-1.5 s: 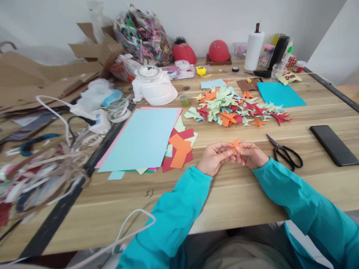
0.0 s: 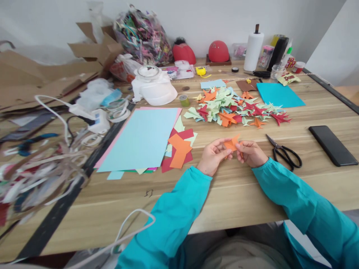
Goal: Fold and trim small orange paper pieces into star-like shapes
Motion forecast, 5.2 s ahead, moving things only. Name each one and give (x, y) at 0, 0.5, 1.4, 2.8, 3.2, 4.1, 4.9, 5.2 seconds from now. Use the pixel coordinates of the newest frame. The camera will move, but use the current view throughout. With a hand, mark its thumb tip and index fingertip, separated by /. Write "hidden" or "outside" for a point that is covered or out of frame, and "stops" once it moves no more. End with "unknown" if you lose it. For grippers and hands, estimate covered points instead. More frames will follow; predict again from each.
left hand: (234, 151)/(232, 140) (232, 147)/(223, 134) (230, 147)/(228, 141) (232, 147)/(230, 142) stops
right hand: (235, 145)/(238, 154) (236, 144)/(239, 140) (233, 150)/(232, 146) (234, 148)/(236, 146) stops

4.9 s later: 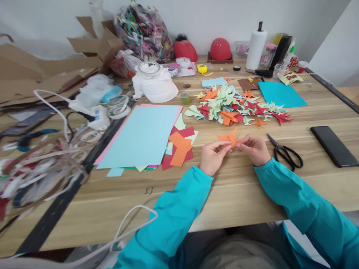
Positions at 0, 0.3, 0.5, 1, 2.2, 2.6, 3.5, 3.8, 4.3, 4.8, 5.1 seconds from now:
small orange folded paper star: (231, 139) (231, 139) (231, 139) (228, 141) (230, 140) (226, 144) (227, 149) (224, 147) (224, 147) (223, 148) (225, 142)
left hand: (232, 146)/(231, 143) (233, 146)/(232, 143) (232, 146)/(232, 142) (235, 148)/(219, 145) (234, 145)/(221, 146) (231, 143)/(216, 143) (234, 146)/(222, 137) (231, 143)/(220, 137) (232, 145)/(224, 139) stops
right hand: (235, 145)/(239, 145) (236, 145)/(240, 145) (236, 145)/(241, 144) (234, 147)/(238, 147) (238, 146)/(244, 141) (233, 150)/(236, 144) (234, 148)/(233, 151) (231, 151)/(231, 154) (229, 153)/(233, 155) (229, 155)/(230, 153) (232, 149)/(234, 151)

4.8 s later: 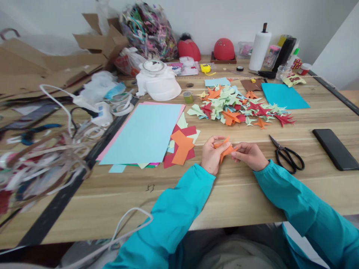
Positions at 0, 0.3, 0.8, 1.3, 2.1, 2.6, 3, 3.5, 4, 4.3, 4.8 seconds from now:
small orange folded paper star: (225, 148) (227, 142) (229, 142) (231, 143) (227, 139) (234, 142) (238, 142) (238, 142) (238, 147) (235, 143) (234, 142)
left hand: (231, 143)/(225, 138) (235, 145)/(227, 138) (237, 148)/(228, 138) (238, 147)/(229, 137) (233, 143)/(225, 135) (227, 140)/(226, 134) (233, 145)/(232, 141) (227, 139)/(224, 138) (239, 154)/(242, 143) (236, 149)/(238, 141) (237, 149)/(237, 141)
right hand: (231, 154)/(232, 153) (235, 149)/(236, 151) (236, 147)/(237, 151) (239, 142)/(239, 151) (240, 139)/(243, 156) (241, 140)/(245, 145) (244, 140)/(248, 144) (244, 139)/(248, 142) (242, 142)/(246, 146) (248, 135)/(245, 133) (239, 147)/(243, 140)

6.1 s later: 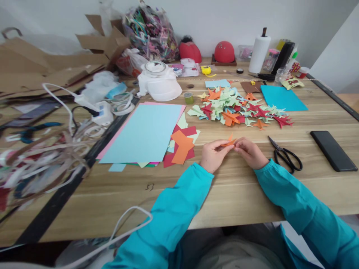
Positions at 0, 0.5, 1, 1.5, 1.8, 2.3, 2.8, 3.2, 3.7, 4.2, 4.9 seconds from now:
small orange folded paper star: (229, 143) (228, 142) (227, 141) (228, 143) (227, 143) (227, 143) (226, 143) (226, 144) (224, 142) (221, 140) (229, 143)
left hand: (234, 147)/(232, 143) (233, 146)/(230, 137) (232, 144)/(227, 134) (234, 145)/(229, 136) (233, 144)/(228, 135) (233, 143)/(227, 136) (234, 144)/(229, 138) (236, 148)/(229, 138) (234, 144)/(226, 140) (231, 141)/(224, 139) (234, 146)/(231, 142)

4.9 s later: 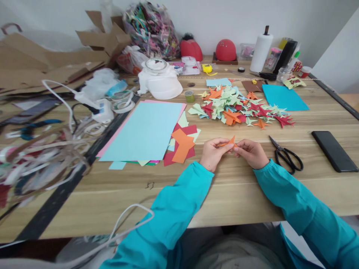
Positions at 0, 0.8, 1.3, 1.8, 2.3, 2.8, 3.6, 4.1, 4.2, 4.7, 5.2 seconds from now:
small orange folded paper star: (230, 143) (235, 145) (238, 143) (235, 141) (237, 144) (234, 143) (237, 146) (237, 146) (236, 146) (234, 149) (236, 150)
left hand: (235, 145)/(232, 141) (238, 149)/(233, 144) (234, 147)/(232, 145) (227, 143)/(223, 143) (233, 147)/(232, 145) (231, 144)/(233, 142) (233, 150)/(233, 150) (235, 150)/(235, 149) (235, 150)/(235, 150) (239, 150)/(242, 147) (239, 150)/(241, 152)
right hand: (234, 149)/(235, 150) (236, 149)/(237, 149) (238, 145)/(240, 146) (240, 142)/(242, 145) (238, 145)/(240, 146) (239, 143)/(241, 145) (234, 153)/(236, 150) (235, 151)/(237, 150) stops

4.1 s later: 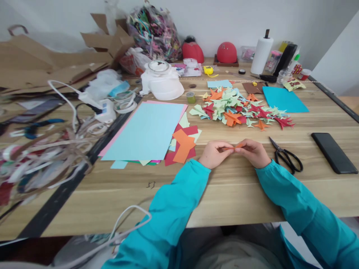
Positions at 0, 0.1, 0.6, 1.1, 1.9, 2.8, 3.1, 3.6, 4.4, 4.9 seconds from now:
small orange folded paper star: (238, 146) (237, 146) (235, 150) (236, 150) (236, 150) (234, 146) (230, 144) (232, 142) (237, 133) (231, 137)
left hand: (235, 150)/(236, 150) (235, 151)/(235, 151) (240, 150)/(243, 147) (239, 151)/(241, 153) (236, 148)/(237, 150) (237, 147)/(234, 149) (237, 148)/(235, 144) (234, 144)/(231, 143) (220, 131)/(220, 130) (225, 135)/(227, 139)
right hand: (236, 151)/(237, 151) (235, 150)/(236, 150) (236, 149)/(236, 149) (237, 150)/(237, 151) (237, 150)/(238, 150) (231, 153)/(234, 155) (234, 150)/(236, 158) (234, 146)/(234, 152) (241, 135)/(242, 138) (236, 139)/(235, 141)

